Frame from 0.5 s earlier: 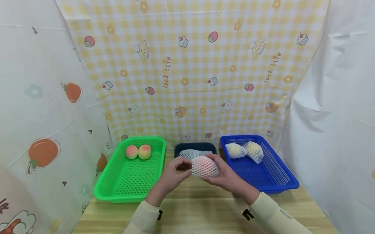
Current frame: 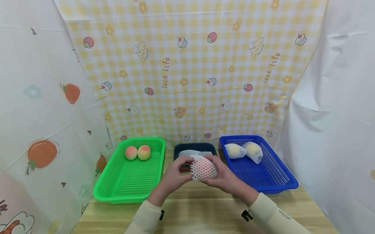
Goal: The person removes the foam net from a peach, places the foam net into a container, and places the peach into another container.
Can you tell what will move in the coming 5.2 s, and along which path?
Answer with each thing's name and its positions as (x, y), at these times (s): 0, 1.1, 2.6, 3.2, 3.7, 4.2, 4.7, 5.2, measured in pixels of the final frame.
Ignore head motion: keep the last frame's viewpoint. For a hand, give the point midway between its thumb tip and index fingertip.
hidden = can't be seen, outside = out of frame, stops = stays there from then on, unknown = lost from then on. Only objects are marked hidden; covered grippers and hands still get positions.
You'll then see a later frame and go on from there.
pink peach: (202, 169) (194, 168) (187, 169) (185, 169) (184, 169) (180, 167) stops
white foam net: (203, 168) (199, 167) (205, 159) (200, 144) (194, 141) (193, 147) (194, 153) (194, 157)
left hand: (194, 168) (192, 170) (188, 167) (186, 167) (185, 167) (181, 166) stops
right hand: (200, 170) (197, 171) (204, 159) (203, 144) (198, 142) (197, 147) (196, 153) (197, 160)

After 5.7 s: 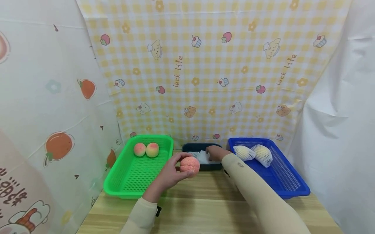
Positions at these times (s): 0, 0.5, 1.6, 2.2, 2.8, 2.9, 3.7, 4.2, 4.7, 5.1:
pink peach: (189, 166) (192, 166) (194, 168) (182, 168) (159, 158) (154, 156) (139, 151) (138, 155) (137, 157) (136, 159)
white foam net: (204, 156) (209, 156) stops
left hand: (191, 164) (193, 164) (194, 166) (183, 168) (159, 159) (154, 156) (140, 148) (139, 151) (136, 156) (136, 158)
right hand: (205, 157) (209, 154) (210, 166) (209, 170) (209, 175) (209, 175) (209, 178) (209, 180) (210, 181) (210, 183)

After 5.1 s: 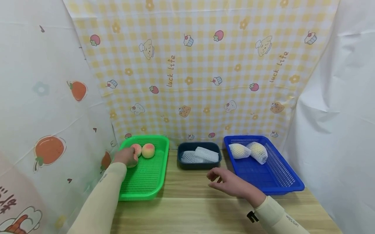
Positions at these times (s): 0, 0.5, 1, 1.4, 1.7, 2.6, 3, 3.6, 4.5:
left hand: (131, 159) (132, 157) (133, 153) (148, 148) (168, 150) (223, 175) (236, 176) (247, 177) (248, 178)
right hand: (206, 182) (207, 184) (209, 184) (212, 183) (217, 178) (237, 170) (246, 169) (250, 168) (257, 158)

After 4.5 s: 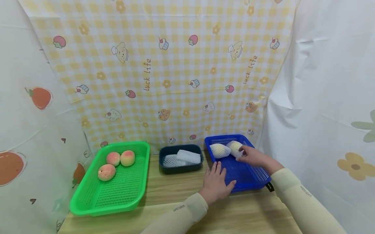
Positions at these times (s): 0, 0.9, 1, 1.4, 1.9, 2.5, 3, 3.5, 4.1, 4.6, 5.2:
yellow peach: (236, 149) (236, 147) (236, 147) (235, 148) (237, 150) (236, 143) (227, 144) (215, 153) (195, 164) (186, 172) (181, 191)
white foam net: (237, 150) (236, 149) (236, 148) (235, 149) (237, 151) (236, 144) (227, 145) (215, 155) (195, 165) (185, 173) (180, 192)
left hand: (229, 176) (229, 177) (229, 177) (230, 177) (229, 178) (229, 178) (223, 169) (186, 161) (168, 163) (162, 163) (163, 165)
right hand: (236, 156) (233, 148) (232, 148) (231, 149) (233, 150) (235, 144) (224, 143) (212, 153) (193, 165) (184, 176) (179, 195)

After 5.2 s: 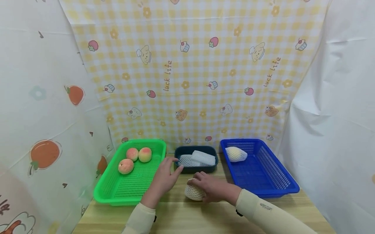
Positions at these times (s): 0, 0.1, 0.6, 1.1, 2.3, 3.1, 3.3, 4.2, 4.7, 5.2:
yellow peach: (195, 191) (195, 192) (194, 194) (196, 183) (196, 184) (195, 183) (195, 178) (201, 176) (198, 174) (195, 171)
white foam net: (195, 192) (194, 192) (193, 194) (196, 183) (197, 184) (196, 184) (196, 178) (200, 176) (198, 174) (196, 173)
left hand: (178, 164) (178, 164) (179, 165) (180, 166) (180, 167) (181, 167) (178, 166) (191, 175) stops
right hand: (192, 194) (191, 195) (191, 195) (193, 188) (200, 177) (192, 182) (193, 177) (195, 176) (193, 176) (192, 174)

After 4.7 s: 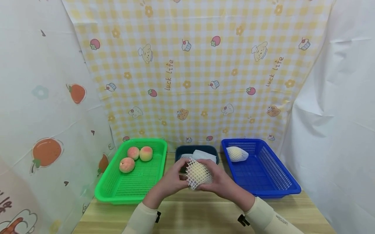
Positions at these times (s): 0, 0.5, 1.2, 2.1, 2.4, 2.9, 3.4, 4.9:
yellow peach: (199, 174) (196, 171) (189, 169) (177, 163) (175, 164) (174, 164) (173, 164) (168, 163)
white foam net: (199, 174) (197, 172) (198, 171) (199, 155) (193, 145) (186, 144) (185, 147) (186, 158)
left hand: (193, 174) (191, 173) (189, 168) (176, 160) (174, 161) (174, 161) (173, 161) (168, 160)
right hand: (194, 175) (193, 174) (198, 176) (201, 156) (196, 146) (190, 144) (189, 148) (187, 161)

